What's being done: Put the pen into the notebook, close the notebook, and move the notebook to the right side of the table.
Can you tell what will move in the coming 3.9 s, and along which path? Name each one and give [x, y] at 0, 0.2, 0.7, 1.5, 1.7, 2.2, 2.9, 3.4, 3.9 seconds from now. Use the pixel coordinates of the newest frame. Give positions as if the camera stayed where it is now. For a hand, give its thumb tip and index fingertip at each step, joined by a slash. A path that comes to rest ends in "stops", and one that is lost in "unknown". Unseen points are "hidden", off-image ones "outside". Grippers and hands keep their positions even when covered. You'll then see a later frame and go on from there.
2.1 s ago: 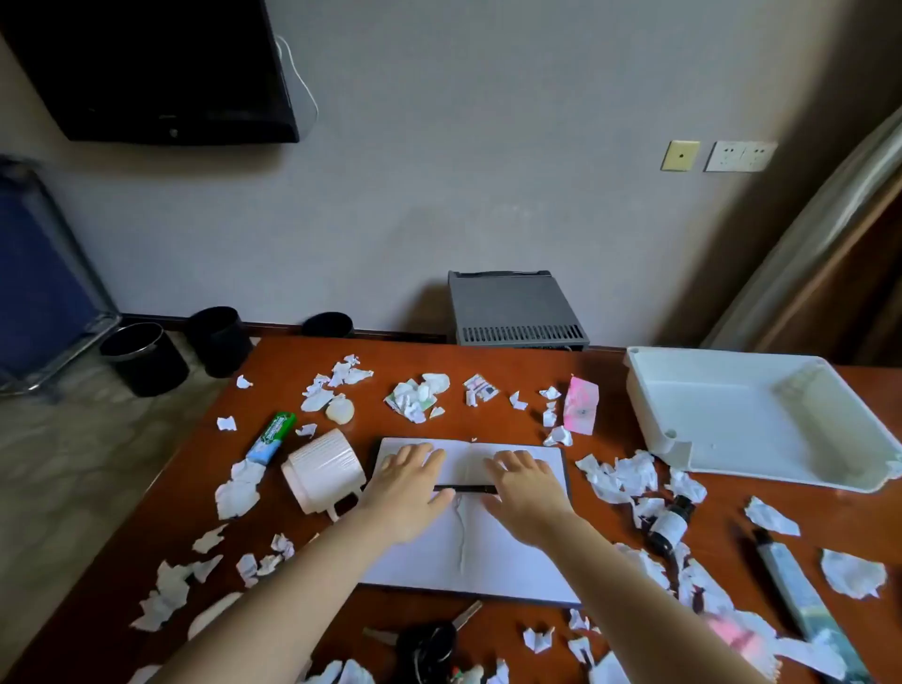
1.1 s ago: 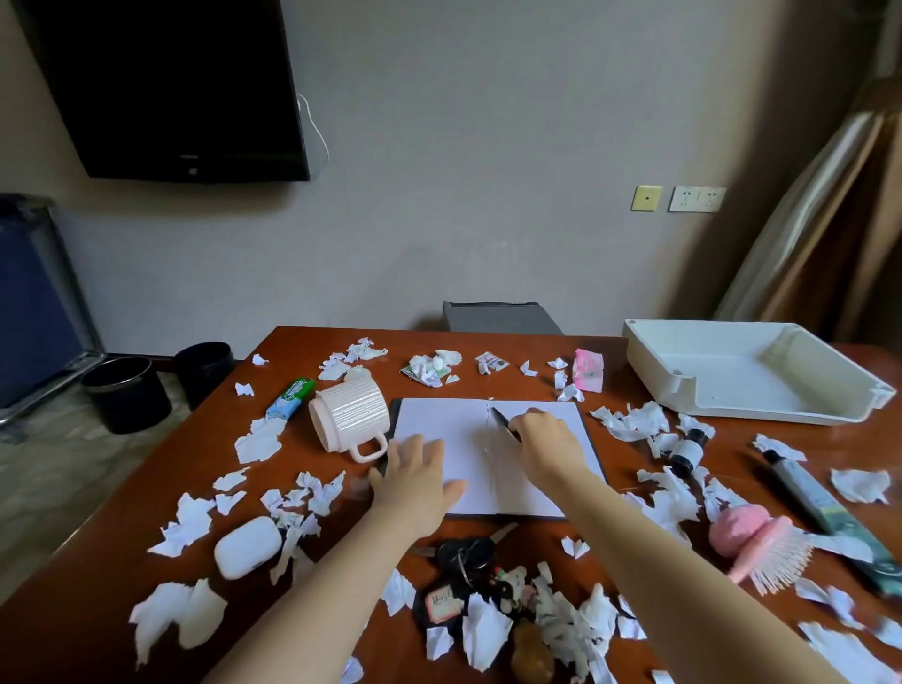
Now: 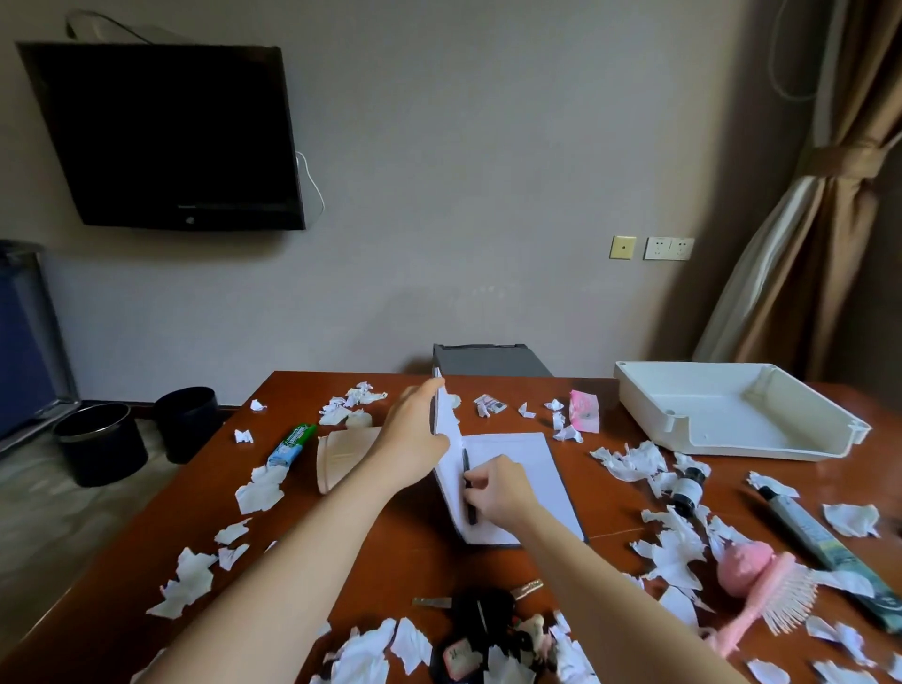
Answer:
black notebook: [496, 482] [495, 484] [509, 472] [503, 478] [500, 474] [630, 424] outside outside outside
left hand: [435, 433]/[441, 373] [452, 413]/[460, 367] [495, 488]/[493, 453] [507, 499]/[459, 436] [512, 499]/[464, 430] [660, 450]/[606, 354] outside outside outside
right hand: [476, 488]/[483, 508] [482, 461]/[484, 477] [533, 462]/[535, 429] [518, 495]/[535, 493] [524, 494]/[535, 490] [658, 436]/[673, 395] outside outside outside

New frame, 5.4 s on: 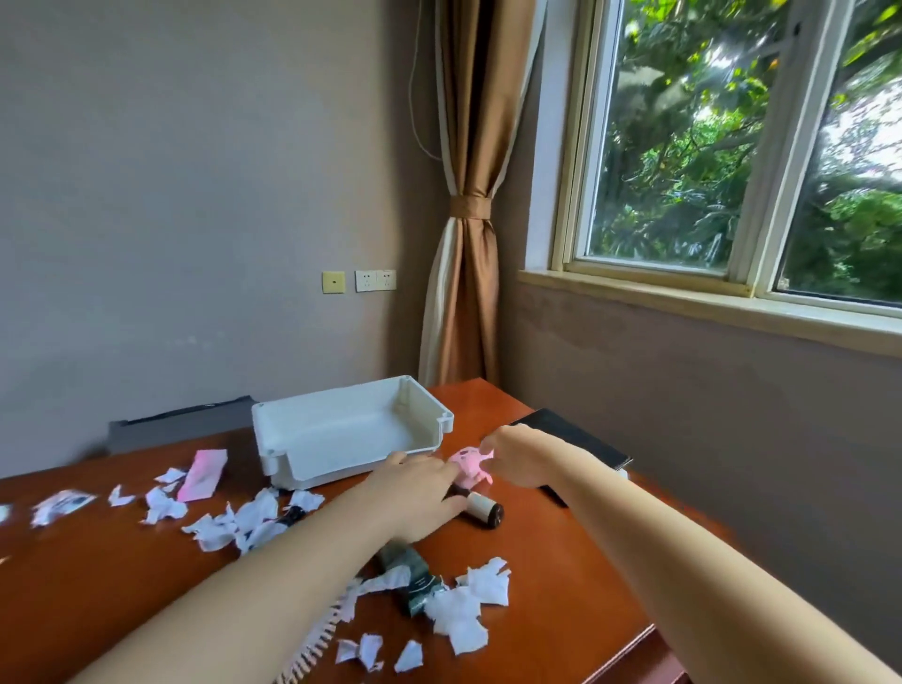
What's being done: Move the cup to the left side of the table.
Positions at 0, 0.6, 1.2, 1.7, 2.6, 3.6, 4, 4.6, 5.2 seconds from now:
left hand: [470, 490]/[462, 474] [51, 665]/[101, 567] outside outside outside outside outside outside outside
right hand: [486, 460]/[480, 445] [181, 584]/[195, 551] outside outside outside outside outside outside outside

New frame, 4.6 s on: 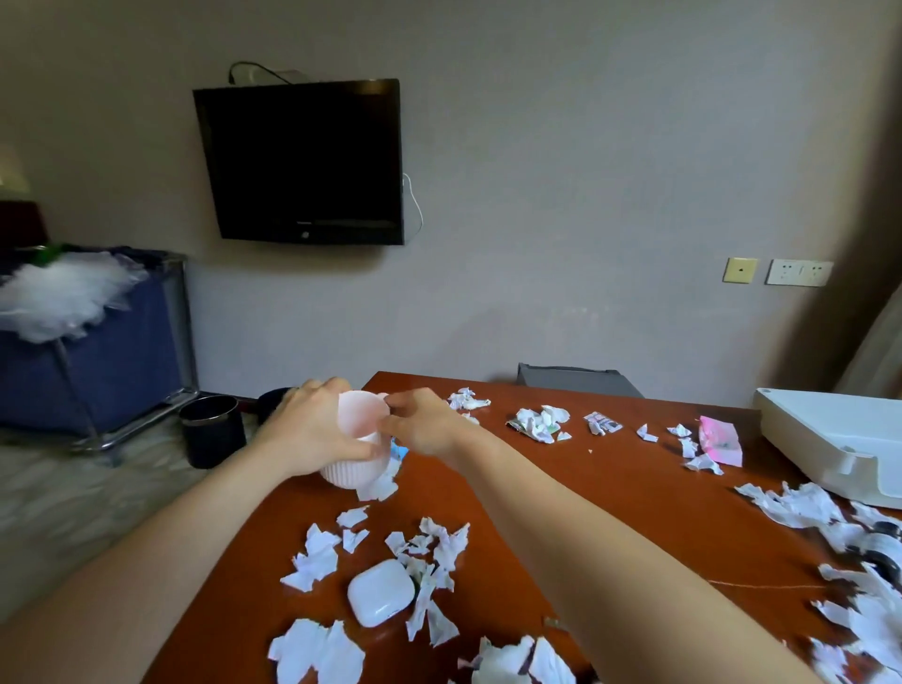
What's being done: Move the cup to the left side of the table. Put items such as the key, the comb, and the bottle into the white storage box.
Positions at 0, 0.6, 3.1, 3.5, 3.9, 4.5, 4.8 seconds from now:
pale pink ribbed cup: [357, 440] [338, 457] [370, 454] [370, 454] [370, 454] hidden hidden
white earbud case: [381, 592] [381, 592] [415, 594] [516, 526] [751, 471] outside [878, 412]
bunch of keys with gourd charm: [653, 664] [653, 664] [662, 683] [709, 587] [881, 478] outside outside
left hand: [383, 449]/[352, 397] [367, 457]/[332, 408] [430, 614]/[425, 542] [517, 529]/[526, 479] [745, 466]/[740, 432] outside/[889, 368] [874, 399]/[870, 396]
right hand: [387, 425]/[383, 437] [363, 434]/[358, 426] [631, 596]/[633, 602] [729, 511]/[738, 546] [897, 386]/[871, 402] outside outside

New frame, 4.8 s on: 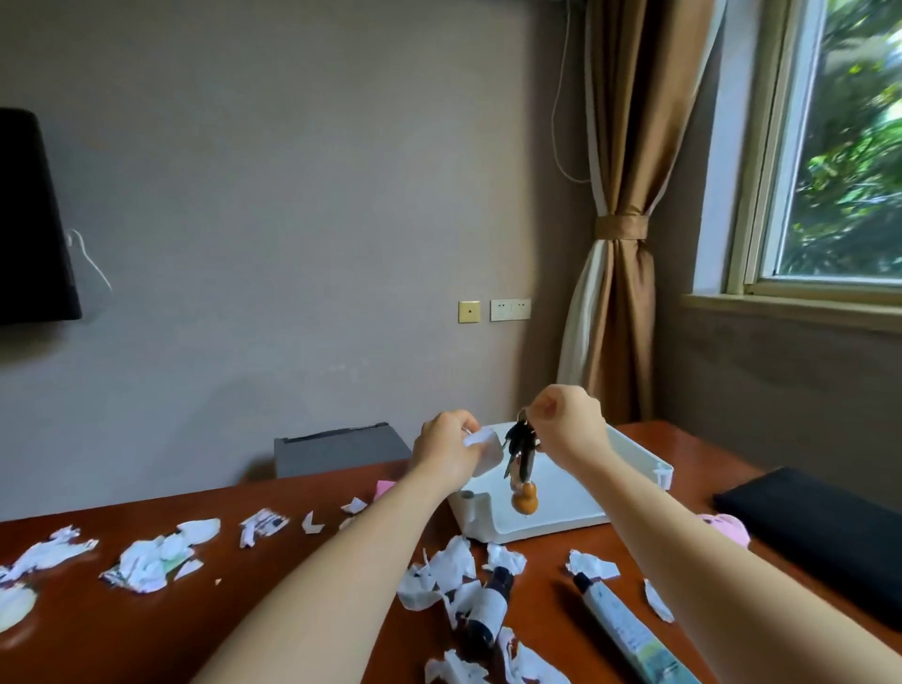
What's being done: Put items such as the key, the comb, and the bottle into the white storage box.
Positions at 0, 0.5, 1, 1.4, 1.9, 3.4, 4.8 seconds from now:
white earbud case: [482, 450] [474, 507] [480, 511] [485, 514] [491, 518] stops
bunch of keys with gourd charm: [521, 458] [525, 503] [512, 509] [527, 508] stops
pink hairbrush: outside outside outside outside outside [540, 677] [467, 484]
blue-green tube: [630, 632] [630, 632] [630, 632] [630, 632] [630, 632] [655, 632] [562, 478]
left hand: [480, 436]/[481, 433] [479, 494]/[485, 487] [483, 483]/[487, 487] [518, 505]/[513, 491] outside/[571, 657] [553, 682]/[549, 608] [457, 450]/[458, 437]
right hand: [543, 410]/[529, 419] [530, 461]/[526, 463] [517, 486]/[511, 479] [564, 491]/[554, 485] [690, 606]/[658, 564] [632, 615]/[641, 599] [555, 473]/[557, 451]

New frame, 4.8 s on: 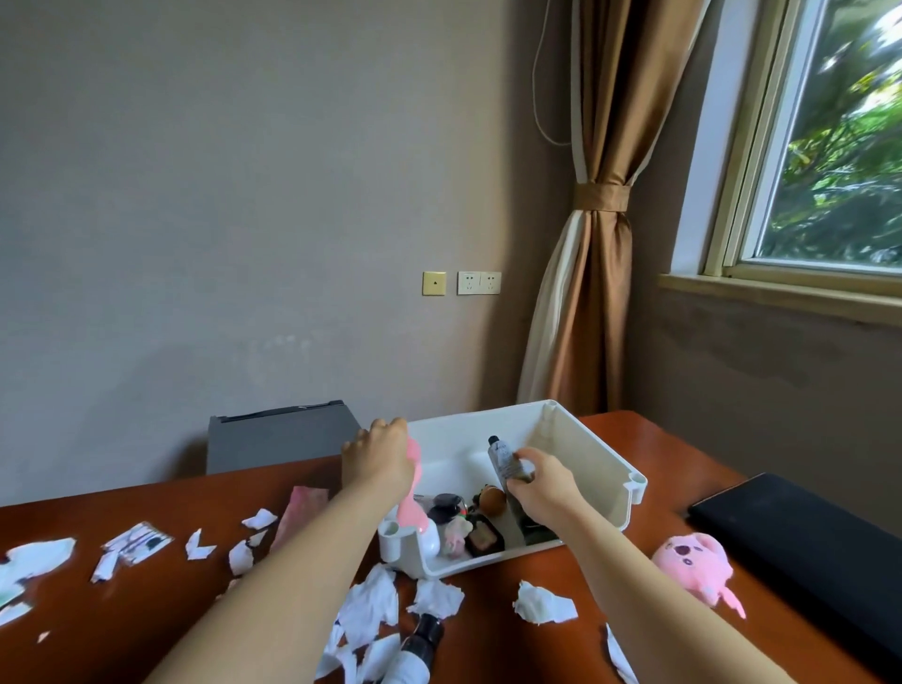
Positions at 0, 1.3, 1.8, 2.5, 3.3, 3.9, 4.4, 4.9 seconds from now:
pink hairbrush: [409, 487] [387, 467] [400, 480] stops
blue-green tube: [517, 487] [503, 515] stops
small dark bottle with white label: [747, 673] [747, 673] [747, 673] [741, 666] [752, 678] [699, 656] [683, 653] [558, 488]
pink plush toy: [695, 567] [695, 567] [695, 567] [654, 558] [689, 576] [690, 584] [721, 629] [622, 472]
left hand: [394, 450]/[398, 433] [490, 473]/[488, 451] [573, 640]/[564, 595] [721, 661]/[698, 584] [699, 649]/[691, 618] [700, 651]/[690, 604] [690, 627]/[642, 658] [565, 479]/[554, 447]
right hand: [510, 479]/[515, 451] [605, 479]/[586, 462] [713, 607]/[680, 533] [672, 561]/[645, 518] [666, 549]/[689, 556] [692, 567]/[696, 578] [702, 604]/[715, 607] [597, 452]/[618, 437]

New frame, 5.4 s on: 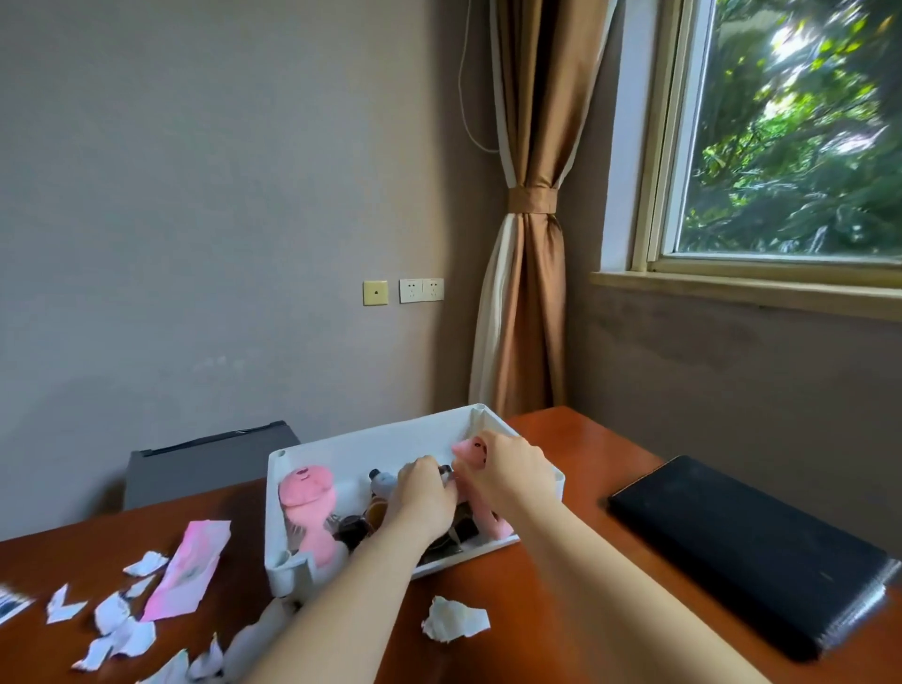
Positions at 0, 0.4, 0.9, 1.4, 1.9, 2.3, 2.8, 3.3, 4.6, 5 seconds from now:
small dark bottle with white label: [454, 508] [461, 528] [450, 521] stops
small dark bottle with white label: outside outside outside outside outside outside outside [326, 681] outside [288, 683]
pink packet: [187, 568] [187, 568] [187, 568] [187, 568] [187, 568] [187, 568] [187, 568] [189, 576] outside outside
left hand: [447, 463]/[438, 476] [443, 478]/[437, 483] [438, 458]/[431, 439] [263, 515]/[270, 470] outside outside/[77, 681] [168, 625]/[179, 557] [175, 630]/[206, 577] outside/[132, 651] outside/[111, 625]
right hand: [474, 461]/[478, 475] [473, 486]/[469, 490] [485, 442]/[487, 430] [344, 470]/[374, 456] outside/[289, 648] [265, 676]/[307, 632] [276, 671]/[305, 628] [297, 659]/[318, 601] outside/[257, 645] outside/[276, 619]

